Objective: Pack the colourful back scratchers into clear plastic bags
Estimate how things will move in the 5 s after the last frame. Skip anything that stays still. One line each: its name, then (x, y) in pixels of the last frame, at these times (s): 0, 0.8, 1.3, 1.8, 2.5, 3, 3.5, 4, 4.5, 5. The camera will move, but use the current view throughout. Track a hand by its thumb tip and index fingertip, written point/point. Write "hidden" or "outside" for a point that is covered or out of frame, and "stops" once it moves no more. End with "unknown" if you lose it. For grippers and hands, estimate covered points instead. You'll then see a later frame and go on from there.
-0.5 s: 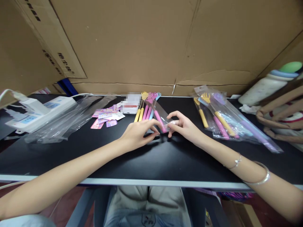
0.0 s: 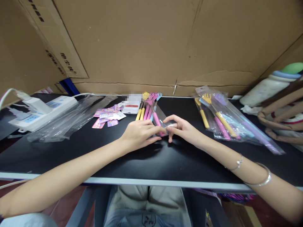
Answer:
left hand: (161, 136)/(163, 131) (162, 136)/(162, 133) (162, 136)/(161, 133) (162, 137)/(161, 133) (162, 138)/(160, 135) stops
right hand: (165, 127)/(165, 124) (165, 128)/(163, 128) (165, 129)/(162, 130) (166, 131)/(163, 130) (166, 133)/(162, 132) (166, 134)/(163, 133) stops

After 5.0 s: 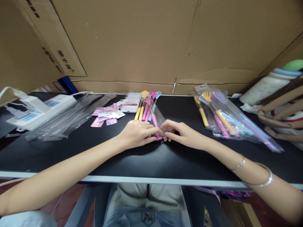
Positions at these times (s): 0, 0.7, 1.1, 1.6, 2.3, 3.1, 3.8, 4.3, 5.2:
left hand: (159, 137)/(159, 134) (160, 134)/(156, 132) (161, 133)/(156, 133) (158, 130)/(158, 130) stops
right hand: (164, 134)/(161, 132) (164, 133)/(160, 129) (163, 134)/(160, 130) (164, 131)/(161, 126) (163, 134)/(158, 127) (166, 128)/(165, 124) (163, 132)/(163, 131) (162, 133)/(163, 130) (162, 135)/(162, 133)

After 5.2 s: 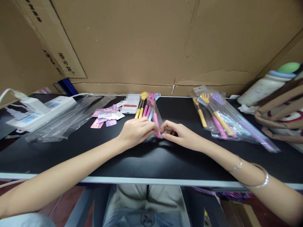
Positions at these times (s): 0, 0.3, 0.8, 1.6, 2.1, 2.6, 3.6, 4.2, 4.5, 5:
left hand: (157, 130)/(155, 131) (155, 128)/(154, 129) (156, 129)/(155, 131) (158, 137)/(164, 133) (159, 136)/(157, 136) (160, 134)/(158, 135) (158, 138)/(166, 133) (158, 134)/(157, 132) (158, 134)/(160, 132) (159, 136)/(161, 135)
right hand: (161, 136)/(161, 134) (161, 135)/(160, 131) (160, 135)/(161, 133) (161, 136)/(158, 131) (161, 140)/(159, 133) (161, 135)/(160, 132) (164, 128)/(164, 119) (164, 129)/(162, 119) (163, 130)/(162, 122) (163, 130)/(161, 126)

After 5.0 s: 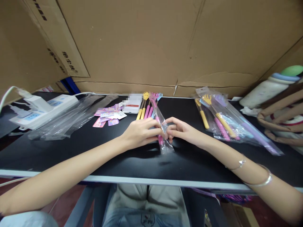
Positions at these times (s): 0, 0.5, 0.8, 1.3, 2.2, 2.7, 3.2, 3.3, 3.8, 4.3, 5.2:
pink back scratcher in clear bag: (158, 120) (158, 121) (157, 121) (157, 121) (158, 122) (159, 122) (162, 123) (162, 123) (165, 122) (167, 121) (218, 95)
left hand: (162, 137)/(164, 136) (163, 139)/(163, 137) (163, 140)/(162, 137) (163, 141)/(163, 138) (163, 141)/(161, 138) (164, 140)/(162, 137) (163, 139)/(160, 138) (163, 139)/(161, 139) (161, 135)/(167, 135) (158, 131)/(167, 130) (153, 130)/(156, 135)
right hand: (167, 131)/(164, 126) (166, 132)/(163, 129) (166, 133)/(163, 130) (166, 133)/(164, 131) (165, 135)/(163, 129) (166, 133)/(161, 121) (165, 135)/(159, 125) (165, 135)/(159, 126) (166, 130)/(167, 126) (172, 126)/(165, 121) (221, 96)/(218, 94)

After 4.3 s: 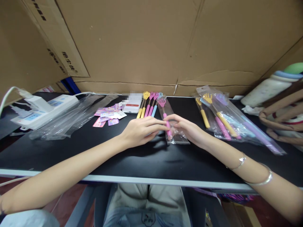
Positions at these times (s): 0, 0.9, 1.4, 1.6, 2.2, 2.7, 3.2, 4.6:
pink back scratcher in clear bag: (166, 120) (219, 94) (226, 105) stops
left hand: (158, 130)/(167, 129) (153, 130)/(156, 135) (153, 130)/(155, 135) (153, 130)/(155, 135) (152, 129)/(156, 135) (151, 130)/(155, 136) (143, 120)/(147, 124) (109, 105)/(102, 100)
right hand: (172, 125)/(165, 121) (222, 95)/(219, 92) (229, 107)/(226, 109) (230, 104)/(232, 104) (185, 116)/(181, 117) (181, 122)/(178, 122) (183, 124)/(178, 123) (183, 127)/(178, 123)

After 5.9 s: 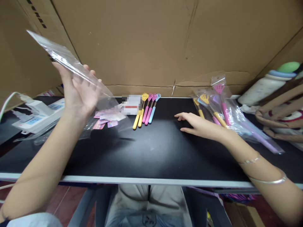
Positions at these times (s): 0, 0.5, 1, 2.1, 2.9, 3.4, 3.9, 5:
empty clear plastic bag: (83, 74) (125, 103) (136, 104) (145, 99) (149, 101) (146, 105) (144, 108) (140, 129)
left hand: (43, 58)/(82, 65) (114, 85)/(119, 84) (129, 98)/(127, 90) (116, 87)/(117, 88) (120, 91)/(117, 92) (115, 92)/(110, 87) (106, 91)/(109, 90) (157, 137)/(160, 123)
right hand: (181, 128)/(175, 118) (181, 128)/(175, 115) (172, 136)/(167, 122) (184, 110)/(182, 110) (187, 105)/(190, 103) (181, 111)/(184, 110) (178, 118)/(180, 115) (172, 122)/(171, 118)

